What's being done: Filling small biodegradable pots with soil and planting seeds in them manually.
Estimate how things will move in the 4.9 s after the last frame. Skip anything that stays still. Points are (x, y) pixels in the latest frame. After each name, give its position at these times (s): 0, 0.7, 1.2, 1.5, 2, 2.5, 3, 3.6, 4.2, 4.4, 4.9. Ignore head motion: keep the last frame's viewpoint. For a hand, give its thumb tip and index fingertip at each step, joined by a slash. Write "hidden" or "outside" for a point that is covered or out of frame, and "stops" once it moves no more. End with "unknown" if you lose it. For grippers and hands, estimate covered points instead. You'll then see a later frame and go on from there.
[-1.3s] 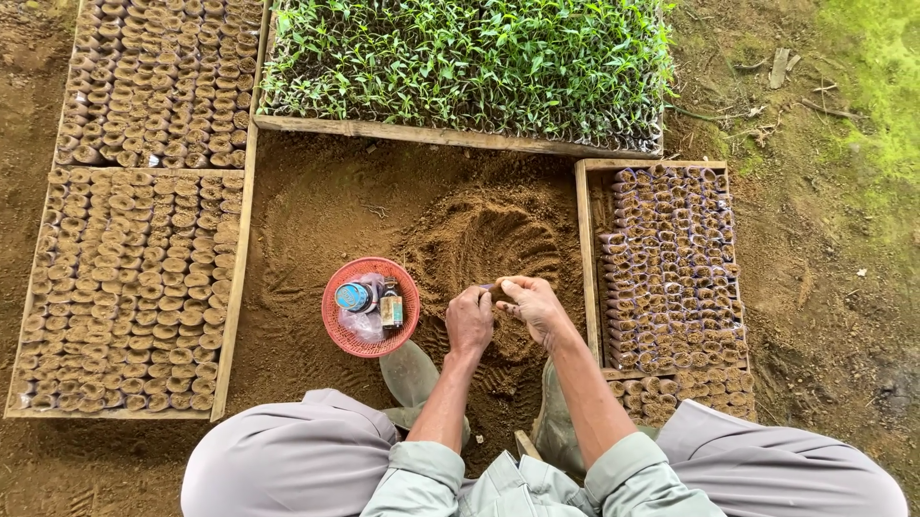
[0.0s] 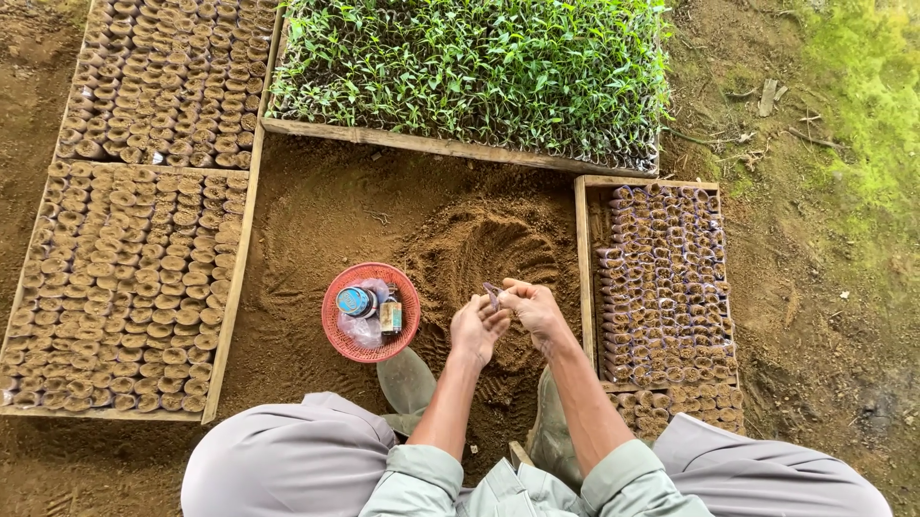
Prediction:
left hand: (472, 295)/(491, 297) (480, 282)/(483, 271) (465, 284)/(474, 270) (461, 287)/(469, 274) (461, 284)/(469, 277) (463, 280)/(470, 274) (467, 281)/(472, 275) (466, 284)/(474, 277) (476, 289)/(478, 289) (482, 289)/(490, 286) (470, 284)/(490, 277)
right hand: (502, 298)/(503, 302) (491, 305)/(493, 301) (510, 288)/(512, 283) (485, 339)/(492, 314) (512, 306)/(512, 300) (488, 294)/(483, 286) (494, 292)/(486, 283) (497, 292)/(484, 285) (492, 295)/(491, 297) (491, 299)/(493, 297) (515, 304)/(531, 292)

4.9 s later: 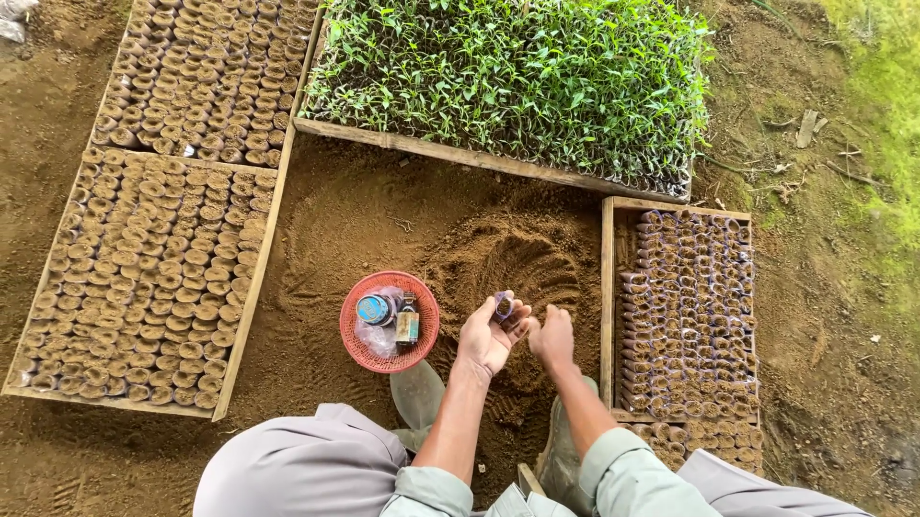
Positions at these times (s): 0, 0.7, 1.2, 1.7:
right hand: (530, 319)/(547, 308) (543, 314)/(540, 311) (530, 297)/(522, 288) (532, 297)/(522, 287)

